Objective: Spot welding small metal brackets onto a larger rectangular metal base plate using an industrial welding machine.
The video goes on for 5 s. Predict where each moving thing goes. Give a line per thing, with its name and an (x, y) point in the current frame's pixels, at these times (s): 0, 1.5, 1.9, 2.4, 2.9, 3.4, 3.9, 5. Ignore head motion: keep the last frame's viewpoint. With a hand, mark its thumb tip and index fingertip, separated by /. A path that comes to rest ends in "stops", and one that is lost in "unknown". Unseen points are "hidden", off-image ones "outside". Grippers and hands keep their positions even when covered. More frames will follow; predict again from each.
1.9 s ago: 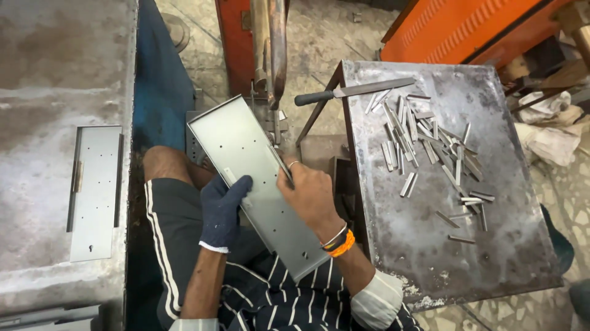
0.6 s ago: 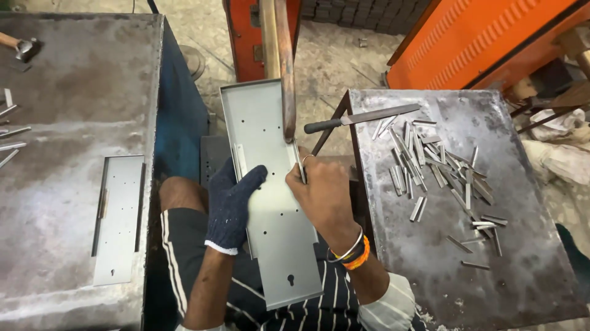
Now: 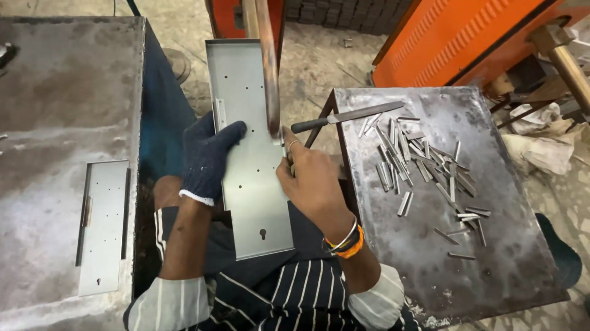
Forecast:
perforated metal base plate: (249, 149) (214, 194) (154, 231) outside outside outside outside hidden
perforated metal base plate: (103, 225) (103, 225) (103, 225) (103, 225) (103, 225) (100, 224) (116, 226) (231, 214)
flat metal spacer strip: (287, 152) (259, 185) (203, 244) (148, 304) (162, 302) (156, 272) (152, 264) (256, 192)
small metal bracket: (277, 131) (245, 162) (180, 192) outside outside hidden hidden hidden
left hand: (242, 125)/(241, 117) (214, 185)/(213, 167) (161, 229)/(151, 216) outside outside (101, 258)/(55, 257) (135, 231)/(74, 227) (213, 199)/(219, 194)
right hand: (283, 161)/(285, 134) (244, 190)/(260, 186) (191, 209)/(210, 210) (156, 304)/(157, 300) (166, 301)/(167, 298) (158, 274)/(160, 271) (155, 265)/(152, 260) (251, 199)/(256, 188)

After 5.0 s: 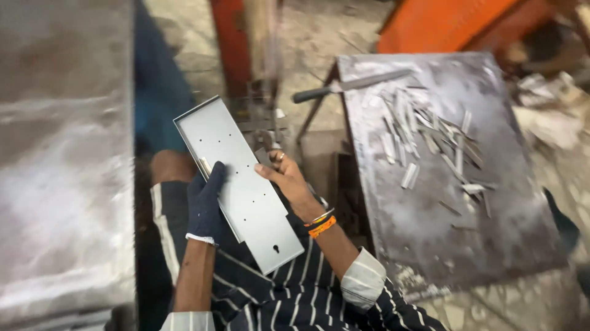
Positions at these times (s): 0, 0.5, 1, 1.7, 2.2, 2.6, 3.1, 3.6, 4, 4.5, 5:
perforated metal base plate: (238, 185) (291, 193) (287, 196) (275, 188) (258, 186) (264, 190) (261, 187) (260, 184) (257, 189) (250, 192) (249, 191)
flat metal spacer strip: (264, 161) hidden hidden (351, 158) (271, 194) (273, 182) (277, 187) (290, 173) (287, 172) (283, 175) (283, 175)
small metal bracket: hidden hidden (383, 154) (335, 145) (257, 177) (262, 179) (267, 177) (279, 159) (276, 159) (271, 160) (270, 160)
left hand: (220, 167)/(225, 164) (283, 175)/(282, 165) (276, 173)/(276, 169) (263, 175)/(264, 171) (253, 183)/(251, 176) (260, 187)/(258, 178) (259, 185)/(257, 175) (253, 185)/(250, 174) (252, 185)/(249, 174) (245, 188)/(242, 178) (244, 189)/(242, 182)
right hand: (258, 168)/(263, 157) (362, 158)/(374, 165) (385, 158)/(388, 158) (342, 159)/(346, 159) (268, 203)/(276, 188) (273, 181)/(275, 176) (275, 189)/(274, 174) (284, 174)/(288, 163) (281, 175)/(283, 157) (276, 175)/(275, 157) (276, 177)/(277, 155)

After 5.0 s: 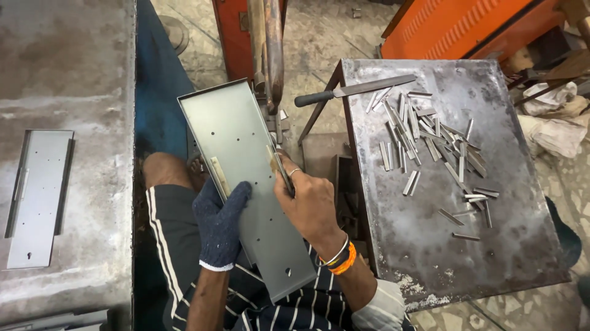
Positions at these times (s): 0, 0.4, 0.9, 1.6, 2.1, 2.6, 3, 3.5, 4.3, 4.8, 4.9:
perforated metal base plate: (249, 188) (249, 184) (265, 163) (268, 159) (265, 157) (256, 115) (256, 114) (259, 138) (248, 161) (92, 247) (80, 270)
flat metal spacer strip: (284, 174) (288, 171) (298, 141) (295, 131) (297, 129) (296, 125) (297, 125) (298, 135) (298, 171) (149, 214) (125, 235)
small metal bracket: (272, 158) (274, 153) (285, 125) (285, 125) (289, 122) (280, 81) (281, 79) (287, 109) (280, 122) (123, 194) (101, 223)
left hand: (244, 186)/(242, 179) (247, 186)/(245, 177) (258, 160)/(255, 153) (257, 151)/(255, 141) (259, 146)/(256, 131) (248, 100)/(250, 91) (249, 97)/(249, 86) (252, 128)/(252, 114) (243, 153)/(245, 141) (114, 231)/(107, 224) (88, 259)/(80, 254)
right hand: (277, 176)/(279, 153) (280, 172)/(283, 152) (291, 144)/(298, 148) (286, 138)/(293, 134) (291, 131)/(298, 135) (294, 134)/(297, 108) (294, 136)/(300, 129) (298, 153)/(302, 130) (290, 174)/(302, 178) (148, 227)/(171, 225) (129, 240)/(148, 237)

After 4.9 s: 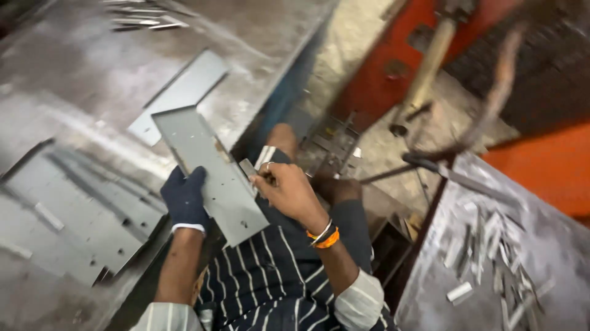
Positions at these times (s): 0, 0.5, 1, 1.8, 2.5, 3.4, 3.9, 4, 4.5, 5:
perforated metal base plate: (209, 175) (76, 217) (76, 217) (76, 217) (76, 217) hidden hidden hidden hidden hidden
perforated metal base plate: (180, 95) (180, 95) (180, 95) (216, 153) (249, 158) (343, 205) (332, 198) (331, 198) (332, 211) (342, 202)
flat metal spacer strip: (250, 172) (239, 195) (243, 189) (245, 185) (362, 184) hidden hidden hidden (355, 222) (362, 207)
small metal bracket: (221, 150) (93, 178) hidden hidden hidden hidden hidden hidden hidden hidden
small metal bracket: hidden hidden hidden hidden hidden hidden (466, 258) (452, 239) (347, 203) (358, 195)
left hand: (202, 169)/(197, 162) (60, 213)/(38, 214) (200, 138)/(181, 119) (236, 152)/(234, 150) (262, 133)/(267, 126) (348, 199)/(351, 199) (331, 185)/(341, 188) (332, 190)/(338, 191) (337, 206)/(339, 203) (342, 202)/(344, 200)
right hand: (252, 178)/(260, 184) (239, 194)/(240, 200) (244, 188)/(242, 189) (245, 186)/(243, 185) (362, 188)/(361, 191) (444, 271)/(446, 275) (463, 255)/(465, 261) (449, 243)/(449, 249) (350, 221)/(359, 222) (357, 213)/(366, 199)

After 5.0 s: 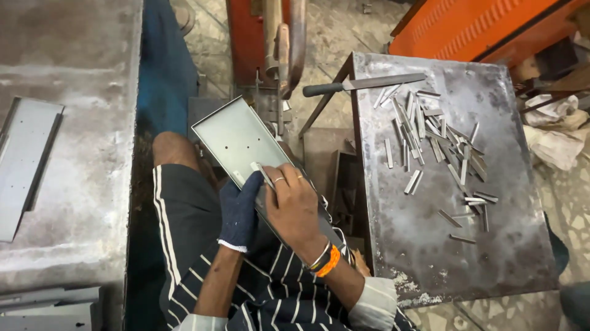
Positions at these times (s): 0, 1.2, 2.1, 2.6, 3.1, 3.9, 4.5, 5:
perforated metal base plate: (263, 177) (267, 156) (277, 152) (271, 111) (271, 105) (272, 126) (227, 156) (117, 236)
flat metal spacer strip: (266, 178) (303, 139) (307, 132) (310, 123) (305, 117) (308, 137) (221, 184) (158, 218)
small metal bracket: (256, 169) (292, 117) (302, 116) (303, 87) (296, 69) (300, 102) (250, 130) (119, 208)
left hand: (256, 179)/(261, 176) (265, 154)/(256, 122) (271, 142)/(265, 121) (267, 97)/(262, 80) (266, 94)/(265, 78) (265, 130)/(262, 111) (223, 157)/(222, 137) (118, 235)/(103, 225)
right hand: (266, 186)/(265, 169) (294, 138)/(297, 121) (301, 133)/(305, 125) (306, 134)/(314, 130) (301, 125)/(305, 105) (303, 149)/(309, 130) (252, 170)/(263, 154) (147, 223)/(171, 217)

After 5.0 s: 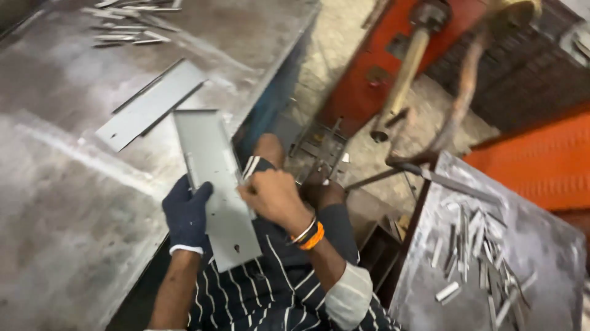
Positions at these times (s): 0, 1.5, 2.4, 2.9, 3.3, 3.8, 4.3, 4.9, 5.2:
perforated metal base plate: (218, 188) (70, 231) (70, 231) hidden hidden hidden hidden hidden hidden
perforated metal base plate: (150, 104) (182, 158) (221, 148) (302, 202) (318, 218) (308, 213) (314, 216) (322, 218) (322, 218)
flat metal spacer strip: (245, 191) (217, 196) (286, 179) (372, 217) hidden hidden hidden hidden hidden
small metal bracket: (231, 168) (69, 213) (69, 213) hidden hidden hidden hidden hidden hidden
left hand: (210, 187)/(202, 174) (227, 178)/(200, 156) (225, 133)/(230, 126) (297, 183)/(304, 183) (324, 196)/(327, 200) (314, 193)/(316, 197) (319, 196)/(322, 199) (328, 203)/(331, 204) (328, 201)/(331, 203)
right hand: (238, 190)/(253, 196) (221, 198)/(220, 205) (289, 181)/(283, 178) (383, 227)/(391, 226) (430, 253)/(439, 258) (434, 256)/(446, 262) (449, 264)/(449, 268) stops

